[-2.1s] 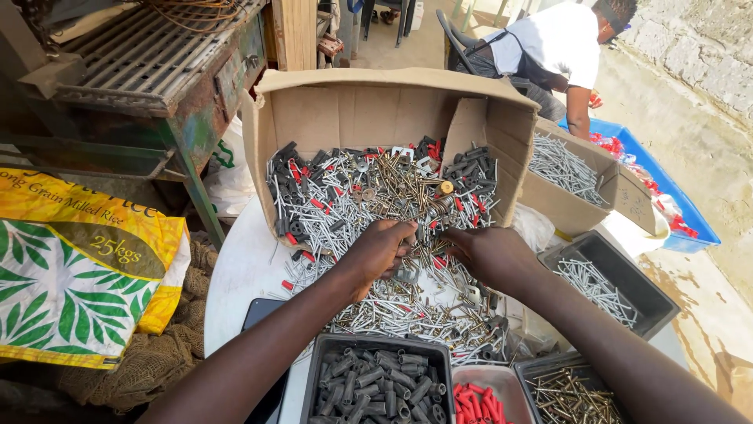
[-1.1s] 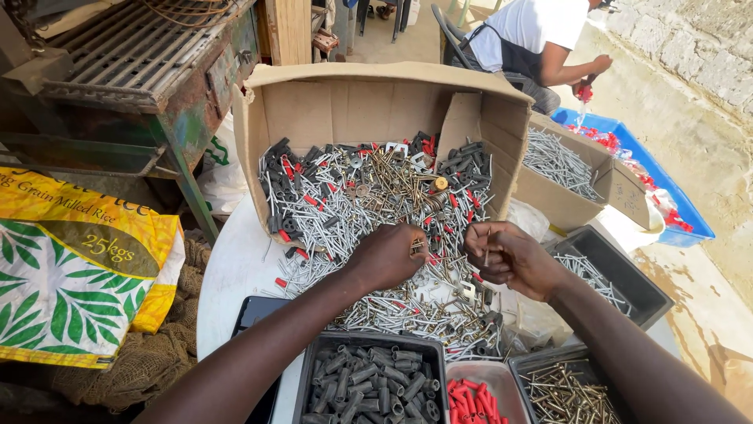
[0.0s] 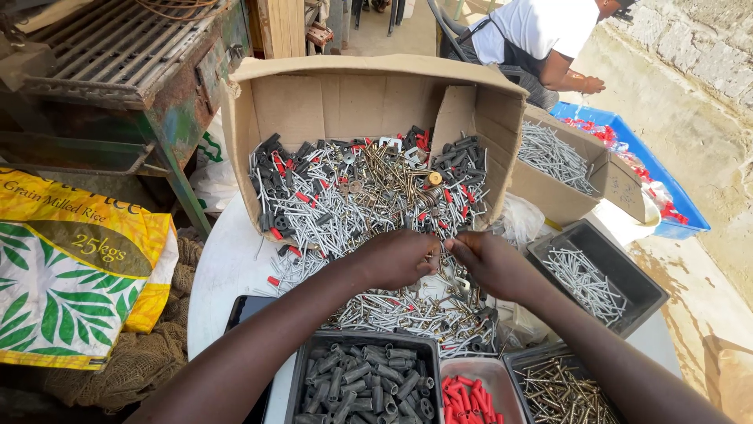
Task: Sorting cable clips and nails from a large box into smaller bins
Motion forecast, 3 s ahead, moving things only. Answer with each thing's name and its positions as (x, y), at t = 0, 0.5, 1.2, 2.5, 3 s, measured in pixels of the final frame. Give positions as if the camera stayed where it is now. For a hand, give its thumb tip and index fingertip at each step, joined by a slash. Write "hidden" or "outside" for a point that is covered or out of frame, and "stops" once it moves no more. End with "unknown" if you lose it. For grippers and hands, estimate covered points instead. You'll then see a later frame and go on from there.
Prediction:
bunch of brass screws: (428, 254) (405, 244) (394, 248) (389, 248) (515, 329)
bunch of brass screws: (462, 249) (444, 259) (452, 256) (451, 253) hidden
left hand: (431, 272)/(422, 270) (417, 261)/(415, 259) (408, 267)/(408, 263) (398, 230)/(408, 243) (517, 335)/(510, 342)
right hand: (451, 243)/(464, 265) (441, 272)/(450, 276) (440, 267)/(449, 272) (445, 264)/(452, 266) (574, 391)/(580, 384)

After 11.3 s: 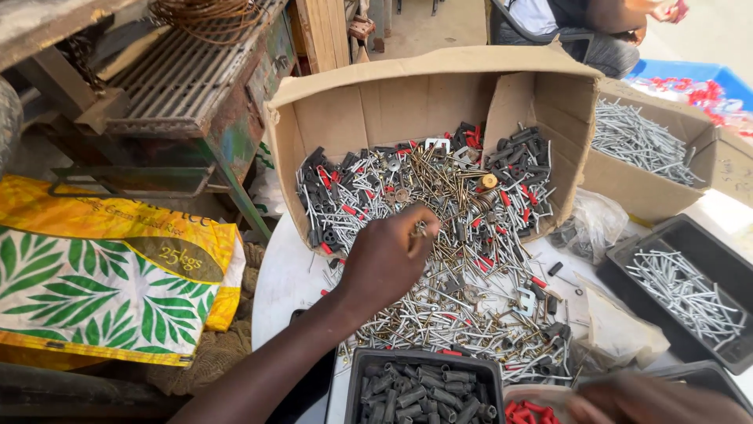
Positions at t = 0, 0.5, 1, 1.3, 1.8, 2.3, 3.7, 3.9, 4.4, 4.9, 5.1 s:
bunch of brass screws: (419, 230) (335, 273) (323, 289) (317, 298) (311, 316) (297, 350) (308, 380) (312, 369) (364, 324) (364, 310) (364, 305)
bunch of brass screws: hidden hidden hidden (446, 253) (456, 244) (461, 241) (466, 246) (434, 239) (443, 247) (452, 256) (464, 251)
left hand: (433, 233)/(436, 236) (352, 250)/(378, 262) (361, 270)/(385, 285) (345, 272)/(367, 287) (341, 294)/(359, 307) (329, 329)/(345, 341) (340, 353)/(361, 365) (347, 341)/(363, 355) (381, 331)/(382, 327) (359, 315)/(379, 317) (380, 316)/(392, 303)
right hand: (552, 377)/(550, 381) (432, 270)/(441, 251) (425, 267)/(430, 253) (436, 263)/(444, 262) (458, 247)/(450, 240) (453, 247)/(447, 241) (468, 244)/(467, 254) (430, 243)/(432, 257) (422, 286)/(419, 272) (444, 264)/(457, 276) (460, 253)/(452, 260)

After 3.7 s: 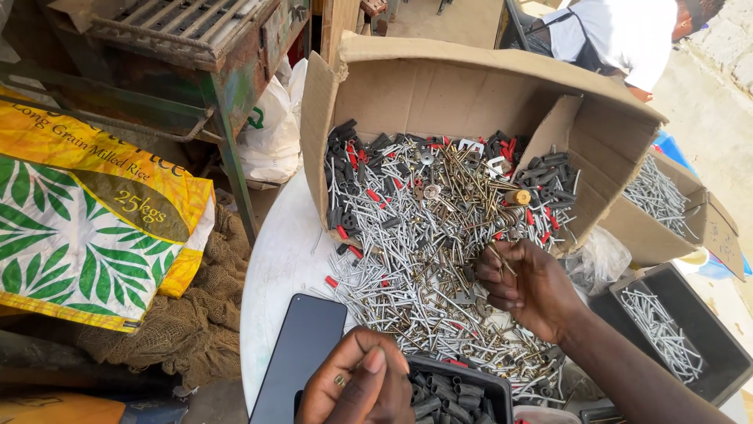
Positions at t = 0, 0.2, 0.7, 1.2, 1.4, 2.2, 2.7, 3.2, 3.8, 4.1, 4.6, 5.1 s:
bunch of brass screws: (340, 380) (345, 368) (401, 325) (395, 308) (394, 303) (387, 282) hidden hidden hidden hidden hidden (372, 270)
bunch of brass screws: (500, 258) (471, 245) (477, 255) (482, 265) (498, 263) (435, 304) (437, 303) (437, 294) (433, 295) (455, 285) (413, 291) (441, 261)
left hand: (382, 355)/(400, 371) (389, 342)/(403, 360) (420, 335)/(420, 331) (375, 310)/(396, 315) (402, 315)/(413, 303) (400, 299)/(398, 306) (395, 295)/(389, 300) (404, 258)/(410, 271) (396, 288)/(393, 290) (392, 304)/(397, 289) (379, 300)/(383, 295) (388, 281)/(384, 282)
right hand: (503, 256)/(500, 267) (467, 248)/(463, 263) (437, 289)/(436, 273) (473, 272)/(482, 286) (494, 264)/(483, 270) (435, 313)/(430, 302) (445, 311)/(431, 295) (426, 301)/(422, 296) (440, 306)/(426, 281) (458, 297)/(454, 275) (418, 301)/(418, 289) (420, 282)/(417, 282)

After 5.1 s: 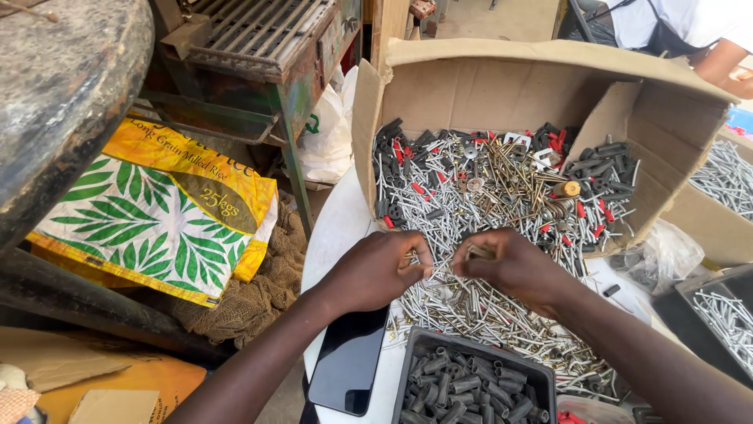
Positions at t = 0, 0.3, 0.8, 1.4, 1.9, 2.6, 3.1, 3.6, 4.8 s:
bunch of brass screws: (411, 258) (421, 257) (424, 257) (439, 274) (456, 270) (486, 263) (523, 275) outside hidden
bunch of brass screws: (478, 252) (493, 245) (506, 270) (495, 260) (524, 268) (544, 267) (604, 291) outside hidden
left hand: (425, 269)/(422, 270) (435, 236)/(441, 248) (444, 221)/(456, 245) (442, 287)/(442, 282) (435, 280)/(444, 268) (503, 271)/(504, 275) (537, 276)/(541, 280) outside (533, 277)/(541, 277)
right hand: (457, 272)/(455, 272) (485, 255)/(477, 253) (497, 241)/(493, 264) (467, 263)/(480, 282) (490, 269)/(504, 290) (511, 264)/(505, 269) (574, 279)/(563, 296) outside outside

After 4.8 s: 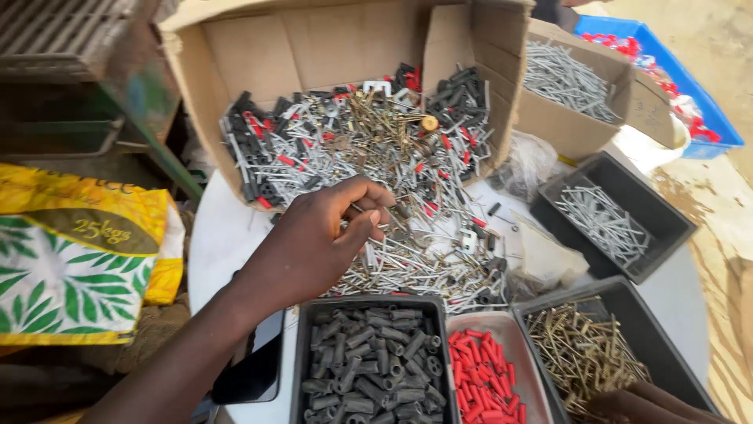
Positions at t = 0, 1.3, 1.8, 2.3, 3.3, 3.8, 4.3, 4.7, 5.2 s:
left hand: (377, 217)/(389, 214) (348, 250)/(350, 220) (344, 240)/(354, 224) (357, 216)/(356, 200) (332, 231)/(344, 217) (343, 231)/(354, 218) (382, 232)/(381, 230) (387, 237)/(392, 231) (359, 190)/(372, 189)
right hand: outside/(572, 417) (388, 246)/(368, 220) (391, 246)/(377, 223) (391, 237)/(389, 225) (406, 207)/(394, 214) (388, 233)/(384, 221) (415, 202)/(403, 197) (432, 197)/(421, 196) (420, 202)/(410, 202)

